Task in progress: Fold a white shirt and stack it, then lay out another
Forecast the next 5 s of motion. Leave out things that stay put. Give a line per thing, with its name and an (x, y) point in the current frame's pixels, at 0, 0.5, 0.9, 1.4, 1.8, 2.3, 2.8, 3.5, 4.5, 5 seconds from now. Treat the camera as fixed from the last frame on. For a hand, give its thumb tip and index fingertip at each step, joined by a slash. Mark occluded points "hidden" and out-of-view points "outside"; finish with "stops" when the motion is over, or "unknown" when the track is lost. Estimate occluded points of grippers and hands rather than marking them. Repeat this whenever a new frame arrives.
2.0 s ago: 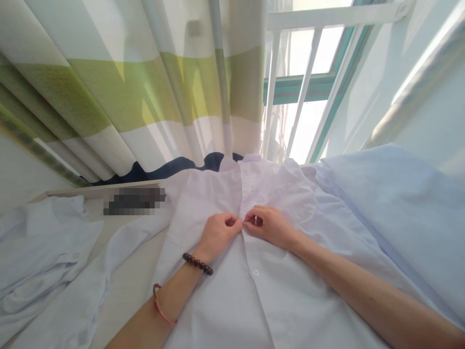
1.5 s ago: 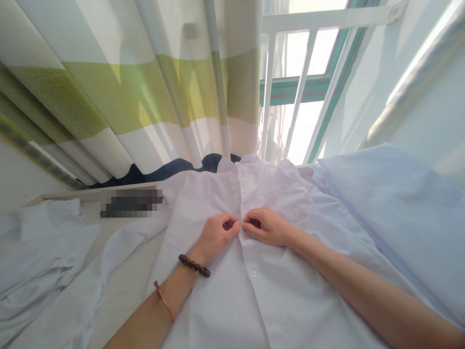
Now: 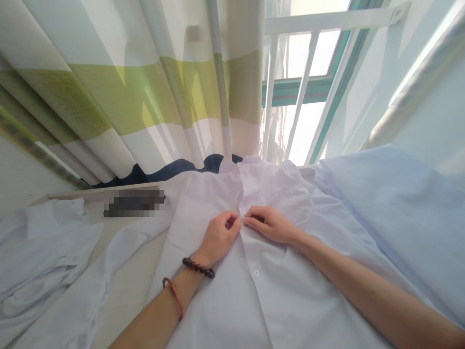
white button-up shirt: (252, 263) (252, 263) (252, 264) (252, 267) (256, 287) (253, 272) (252, 265) (250, 263) stops
left hand: (241, 219)/(242, 224) (242, 222)/(244, 225) (240, 221)/(242, 223) (237, 226)/(238, 209) (232, 246)/(237, 234) (233, 212)/(234, 210) (237, 215)/(240, 205) (240, 213)/(241, 211) (235, 207)/(237, 210) (237, 208)/(237, 204)
right hand: (245, 220)/(249, 228) (246, 224)/(249, 228) (250, 228)/(253, 234) (246, 221)/(251, 228) (251, 239)/(255, 246) (246, 204)/(254, 217) (243, 214)/(252, 216) (245, 210)/(247, 210) (255, 210)/(252, 208) (240, 208)/(248, 209)

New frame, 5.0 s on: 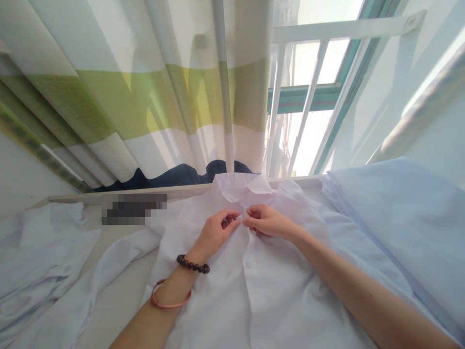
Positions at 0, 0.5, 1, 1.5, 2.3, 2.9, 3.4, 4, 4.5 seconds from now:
left hand: (240, 220)/(240, 215) (242, 220)/(241, 222) (240, 221)/(240, 224) (241, 223)/(241, 226) stops

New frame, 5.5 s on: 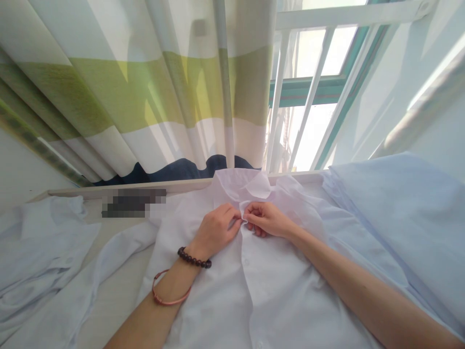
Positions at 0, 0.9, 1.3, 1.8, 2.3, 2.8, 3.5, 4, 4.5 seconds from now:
left hand: (239, 219)/(239, 221) (239, 216)/(233, 229) (241, 217)/(235, 227) (241, 224)/(233, 232) (241, 220)/(239, 221) (232, 209)/(233, 213) (240, 220)/(238, 227) (234, 213)/(237, 204) (231, 212)/(236, 211)
right hand: (242, 218)/(247, 221) (243, 217)/(250, 225) (243, 215)/(252, 225) (251, 195)/(256, 204) (267, 183)/(267, 195) (278, 181)/(275, 187) (273, 199)/(273, 200) (252, 207)/(247, 199) (258, 207)/(252, 205)

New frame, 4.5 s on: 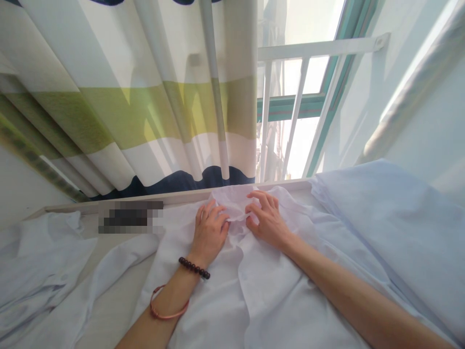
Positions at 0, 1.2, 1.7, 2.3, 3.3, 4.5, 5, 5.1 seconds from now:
left hand: (226, 222)/(231, 221) (233, 227)/(237, 225) (236, 227)/(236, 225) (238, 230)/(239, 229) stops
right hand: (251, 215)/(246, 214) (242, 224)/(240, 223) (241, 227)/(242, 230) (241, 227)/(246, 232) stops

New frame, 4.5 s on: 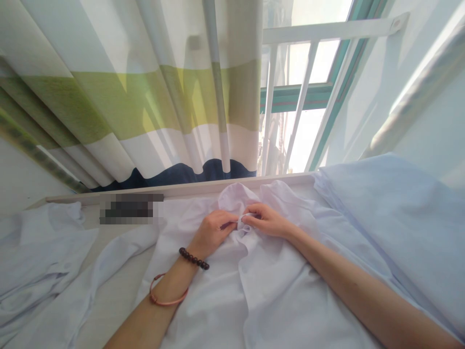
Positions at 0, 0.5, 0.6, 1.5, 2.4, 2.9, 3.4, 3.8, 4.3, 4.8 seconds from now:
left hand: (236, 222)/(240, 223) (238, 221)/(241, 224) (239, 222)/(241, 224) (241, 223)/(244, 224) (227, 216)/(232, 215) stops
right hand: (242, 219)/(247, 226) (243, 219)/(247, 226) (244, 219)/(247, 226) (243, 218)/(249, 224) (239, 221)/(236, 214) (241, 218)/(239, 217) stops

